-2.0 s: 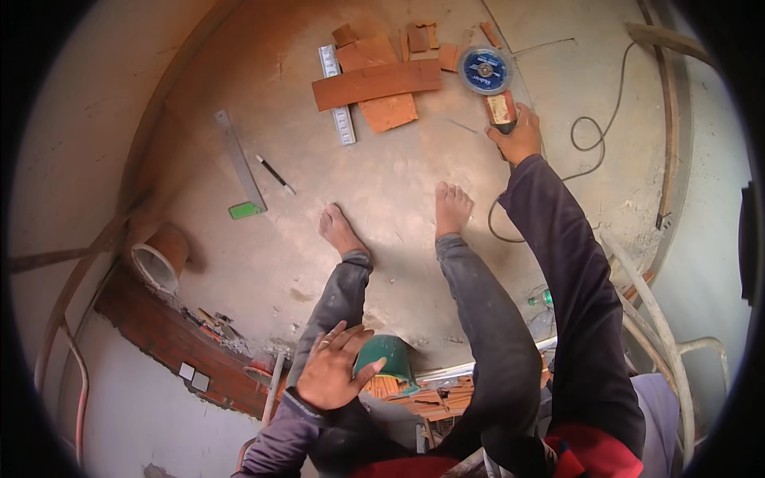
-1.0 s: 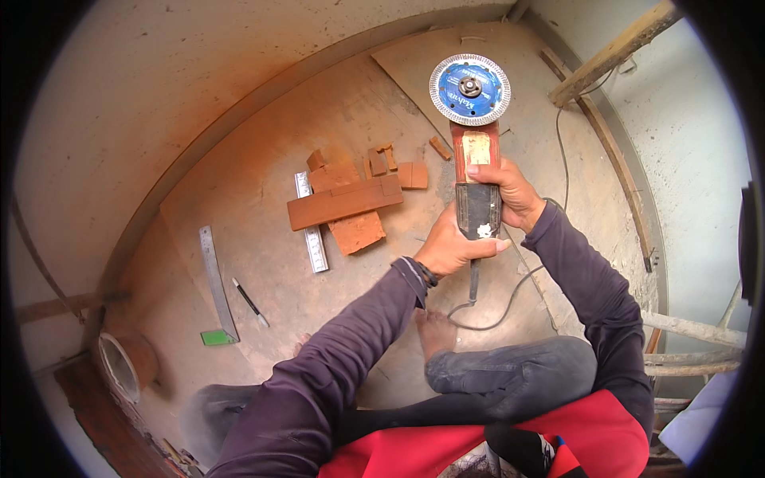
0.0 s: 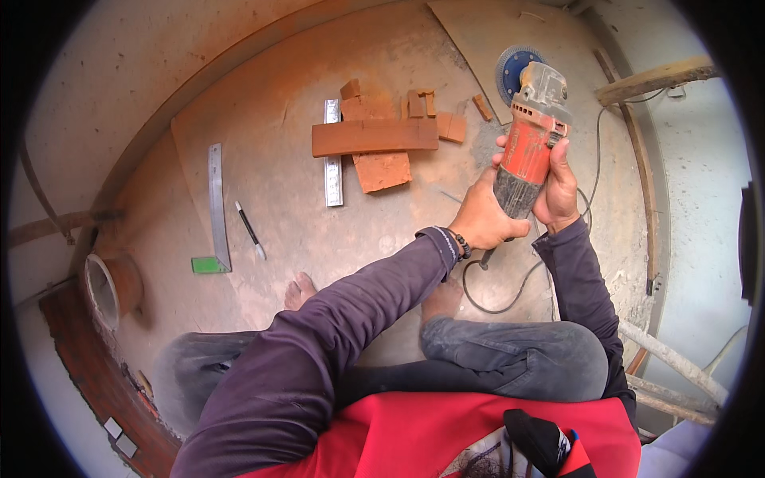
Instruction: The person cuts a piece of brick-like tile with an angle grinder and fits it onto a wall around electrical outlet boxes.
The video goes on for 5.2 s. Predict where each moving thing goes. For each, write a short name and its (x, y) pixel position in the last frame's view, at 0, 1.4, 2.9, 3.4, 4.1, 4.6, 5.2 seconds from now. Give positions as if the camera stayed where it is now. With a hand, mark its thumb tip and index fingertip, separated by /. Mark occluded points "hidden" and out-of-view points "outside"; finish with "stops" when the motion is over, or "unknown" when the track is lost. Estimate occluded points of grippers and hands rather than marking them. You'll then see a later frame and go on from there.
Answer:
red angle grinder with blue disc: (527, 149) (482, 151) (391, 147) stops
left hand: (527, 223)/(513, 177) (505, 162)/(496, 145) (355, 164)/(333, 134) (359, 164)/(341, 131) stops
right hand: (566, 137)/(516, 123) (462, 166)/(473, 155) (382, 174)/(399, 158) (386, 176)/(397, 166) stops

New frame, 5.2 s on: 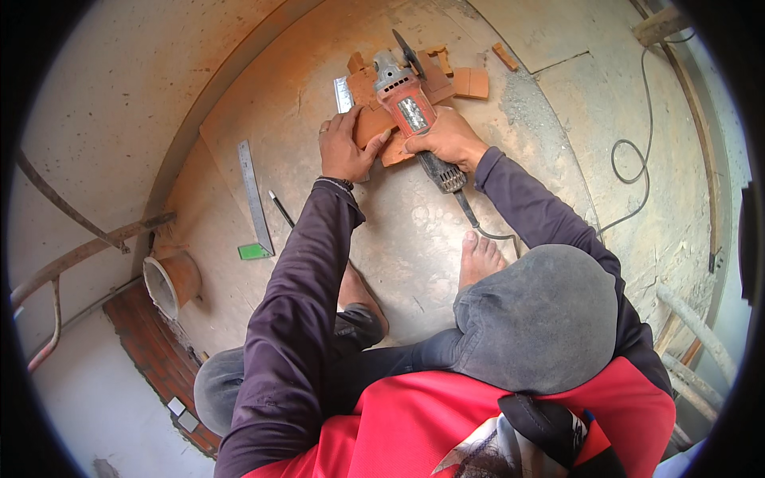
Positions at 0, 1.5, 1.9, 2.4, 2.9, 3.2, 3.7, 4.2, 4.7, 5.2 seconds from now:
right hand: (408, 148)/(420, 137) (414, 158)/(425, 141) (412, 155)/(422, 143) (414, 161)/(425, 146) stops

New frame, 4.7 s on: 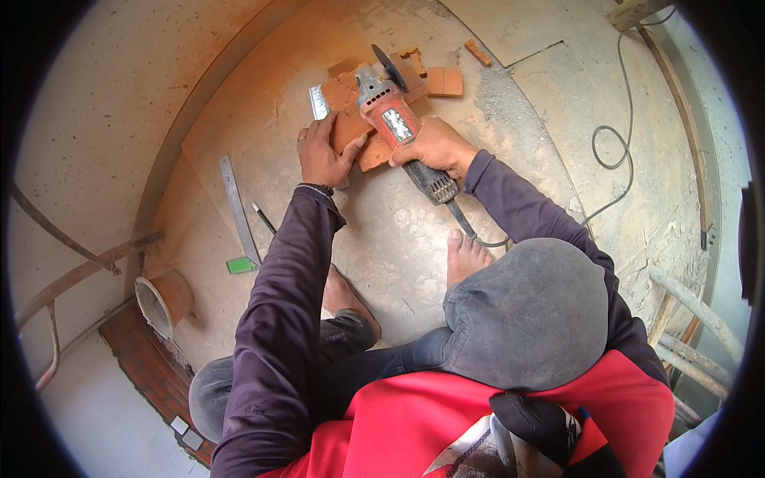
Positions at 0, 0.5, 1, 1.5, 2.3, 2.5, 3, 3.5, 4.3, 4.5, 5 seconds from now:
red angle grinder with blue disc: (397, 124) (395, 126) (396, 124) (395, 115) (379, 124) stops
long terracotta tile strip: (377, 111) (376, 111) (377, 111) (381, 110) (405, 91) (408, 92) stops
left hand: (361, 142)/(335, 113) (359, 142)/(334, 113) (362, 142)/(336, 114) (360, 145)/(327, 124) (359, 138)/(341, 108) (359, 138)/(345, 107) stops
right hand: (393, 163)/(406, 153) (392, 165)/(404, 155) (391, 161)/(404, 154) (393, 151)/(401, 139) (381, 161)/(389, 146) stops

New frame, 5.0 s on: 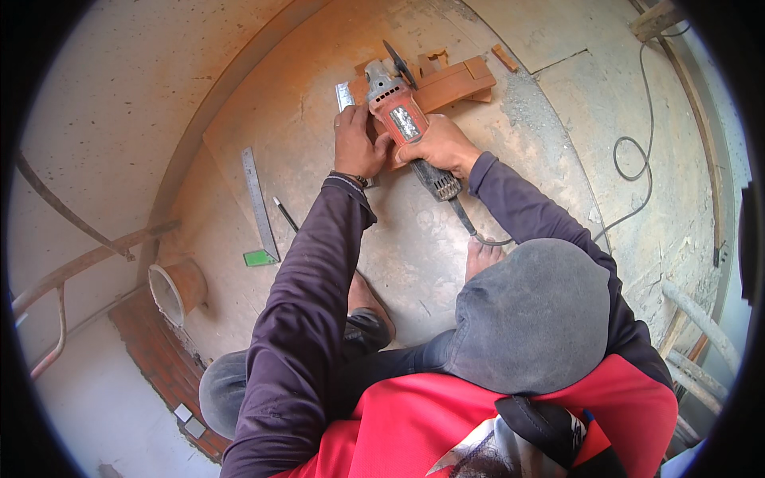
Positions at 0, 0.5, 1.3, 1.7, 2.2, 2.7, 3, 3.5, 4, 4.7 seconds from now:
red angle grinder with blue disc: (403, 123) (402, 121) (403, 120) (403, 119) (402, 117) (401, 120) (428, 107) (467, 90) (449, 90) (401, 102)
long terracotta tile strip: (433, 93) (431, 93) (433, 93) (433, 93) (432, 93) (430, 93) (411, 103) (405, 129) (384, 138) (387, 122)
right hand: (401, 159)/(410, 146) (403, 158)/(409, 148) (399, 157)/(406, 151) (397, 156)/(403, 150) (396, 154)/(406, 150) (400, 157)/(409, 147) (421, 145)/(430, 134) (450, 120)/(456, 110) (438, 123)/(443, 108) (396, 139)/(400, 121)

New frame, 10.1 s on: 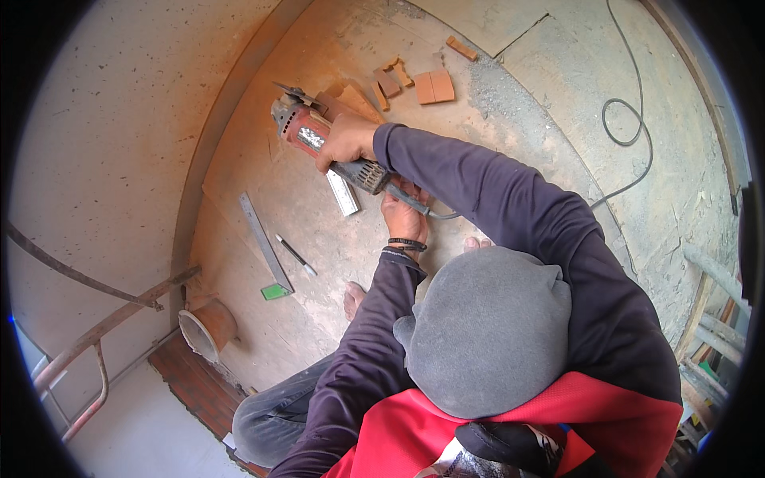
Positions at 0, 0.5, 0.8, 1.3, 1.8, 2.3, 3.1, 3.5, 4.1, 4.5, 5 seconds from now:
red angle grinder with blue disc: (316, 137) (317, 137) (317, 137) (320, 137) (322, 136) (324, 136) (325, 137) (322, 136) (323, 138) (321, 139) (327, 112)
long terracotta tile strip: (363, 145) (363, 144) (363, 143) (365, 144) (371, 145) (370, 143) (369, 144) (369, 144) (369, 144) (368, 144) (377, 135)
left hand: (405, 178)/(401, 166) (409, 178)/(401, 171) (409, 177)/(403, 170) (409, 175)/(407, 170) (414, 174)/(412, 170) (417, 173)/(417, 170) stops
right hand: (322, 173)/(336, 158) (320, 172)/(334, 158) (321, 173)/(335, 157) (322, 171)/(333, 153) (325, 169)/(338, 154) (326, 169)/(338, 154) (329, 170)/(342, 158) (324, 171)/(337, 158) (325, 170)/(340, 158) (328, 174)/(332, 138) (336, 149)/(342, 134)

